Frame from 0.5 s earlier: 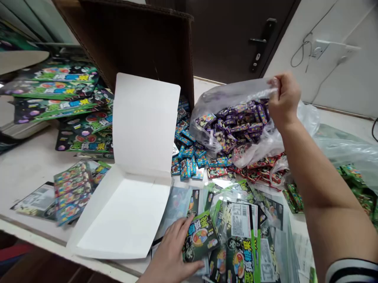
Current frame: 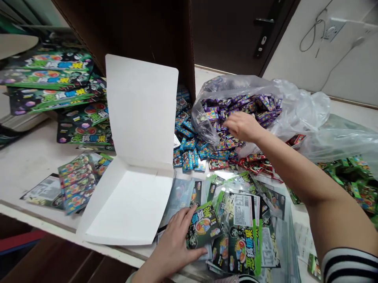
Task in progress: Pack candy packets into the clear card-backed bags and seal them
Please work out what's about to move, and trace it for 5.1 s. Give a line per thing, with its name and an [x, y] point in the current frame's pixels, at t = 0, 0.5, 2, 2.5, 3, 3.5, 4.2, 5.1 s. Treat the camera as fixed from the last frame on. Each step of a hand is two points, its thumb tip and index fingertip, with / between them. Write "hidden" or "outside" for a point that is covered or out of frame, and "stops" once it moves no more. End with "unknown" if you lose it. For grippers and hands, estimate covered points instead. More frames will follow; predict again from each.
clear bag with black and green card: [201, 226] [199, 226] [217, 257] [228, 275] [208, 276] [196, 274] [206, 273] [223, 278]
purple candy packet: hidden hidden [273, 242] [258, 272] hidden hidden hidden hidden
blue candy packet: [220, 155] [220, 155] [220, 155] [220, 155] [220, 155] [216, 155] [259, 233] [258, 257]
left hand: [200, 250]/[196, 207] [201, 248]/[197, 206] [220, 280]/[218, 233] outside/[227, 247] outside/[206, 249] outside/[192, 247] outside/[206, 246] outside/[223, 251]

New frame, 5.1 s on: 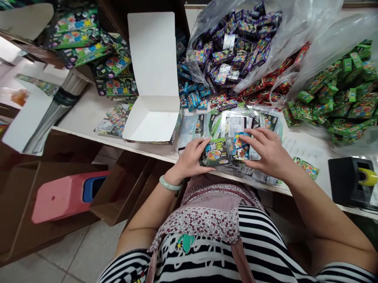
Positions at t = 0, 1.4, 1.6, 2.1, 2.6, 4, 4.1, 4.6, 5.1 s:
clear bag with black and green card: [213, 153] [222, 179] [223, 178] [222, 180] [228, 178] [226, 176] [224, 175] [223, 173] [105, 72]
blue candy packet: [240, 147] [223, 157] [225, 155] [225, 158] [228, 157] hidden hidden hidden hidden
left hand: [214, 170]/[211, 137] [215, 158]/[216, 155] [217, 153]/[217, 149] [222, 154]/[218, 159] [222, 159]/[223, 157] [224, 154]/[223, 156] [224, 154]/[222, 156] [228, 160]/[222, 148] [103, 98]/[98, 85]
right hand: [243, 159]/[237, 137] [237, 157]/[232, 154] [237, 155]/[236, 148] [229, 155]/[234, 158] [236, 160]/[234, 159] [224, 151]/[231, 153] [224, 151]/[231, 153] [222, 152]/[226, 148] [175, 135]/[163, 121]

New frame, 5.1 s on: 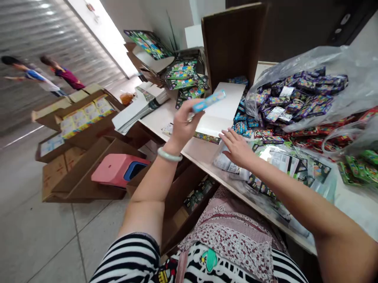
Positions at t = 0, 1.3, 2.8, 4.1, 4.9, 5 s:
white display box with open lid: [219, 116] [212, 123] stops
clear bag with black and green card: [208, 102] [210, 136] stops
clear bag with black and green card: hidden [237, 161] [255, 182] [258, 184] [264, 208] [263, 207]
left hand: [202, 116]/[202, 108] [216, 144]/[219, 135] [248, 172]/[252, 174] [254, 168]/[251, 160] [259, 181]/[258, 182] [261, 180]/[259, 180]
right hand: [225, 152]/[220, 138] [229, 149]/[236, 134] [258, 170]/[258, 169] [266, 195]/[265, 191] [284, 194]/[282, 194] [285, 191]/[284, 190]

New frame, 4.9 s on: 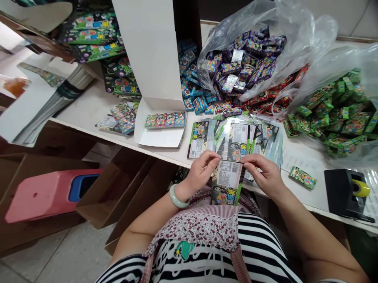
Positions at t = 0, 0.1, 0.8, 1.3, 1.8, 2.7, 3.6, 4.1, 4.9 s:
clear bag with black and green card: [227, 182] [226, 182] [221, 184] [226, 182] [233, 178] [231, 181] [227, 179] [218, 147] [220, 152]
left hand: [218, 159]/[219, 159] [220, 157]/[219, 158] [221, 159]/[216, 163] [222, 164]/[222, 163] [227, 156]/[224, 157] [230, 159]/[228, 160] [229, 163]/[232, 154] [205, 142]/[196, 138] [210, 158]/[203, 140]
right hand: [243, 164]/[241, 164] [242, 161]/[242, 160] [230, 160]/[233, 165] [234, 165]/[232, 165] [291, 146]/[290, 143] [245, 156]/[249, 157] [226, 156]/[226, 154] [319, 120]/[332, 116] [282, 143]/[283, 138]

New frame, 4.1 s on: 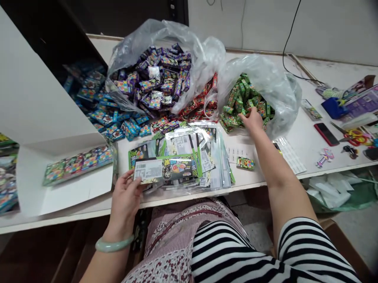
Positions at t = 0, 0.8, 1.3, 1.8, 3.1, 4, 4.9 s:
clear bag with black and green card: [164, 170] [168, 174] [173, 177] [165, 177] [167, 181] [161, 173] [161, 176]
green candy packet: hidden [211, 137] [205, 156] [193, 166] [184, 176] hidden hidden
left hand: [143, 173]/[133, 172] [158, 187]/[143, 171] [169, 193]/[173, 162] [158, 194]/[156, 165] [172, 194]/[164, 164] [167, 185]/[153, 157] [167, 189]/[154, 161]
right hand: [242, 115]/[248, 109] [218, 145]/[218, 139] [204, 165]/[206, 148] [195, 178]/[188, 156] [187, 186]/[171, 170] [192, 105]/[196, 102] [211, 145]/[214, 142]

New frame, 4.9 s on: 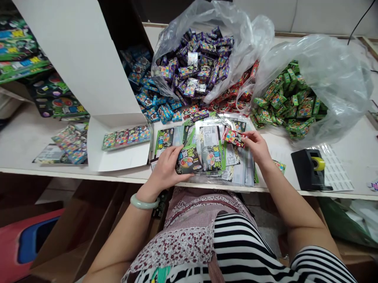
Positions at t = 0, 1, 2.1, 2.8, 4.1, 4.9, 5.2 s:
clear bag with black and green card: [189, 160] [201, 163] [198, 158] [198, 158] [190, 159] [197, 165] [196, 161]
red candy packet: [234, 138] [220, 162] [212, 155] hidden hidden hidden hidden
purple candy packet: hidden hidden hidden hidden [223, 136] [215, 161] [212, 157]
left hand: [192, 173]/[185, 145] [203, 179]/[200, 149] [201, 173]/[193, 144] [199, 172]/[193, 144] [194, 174]/[185, 144] [198, 181]/[195, 149] [201, 177]/[192, 146]
right hand: [240, 139]/[243, 136] [221, 173]/[212, 153] [213, 158]/[207, 148] [208, 149]/[208, 134] [225, 133]/[223, 127] [220, 170]/[207, 154] [209, 177]/[201, 147]

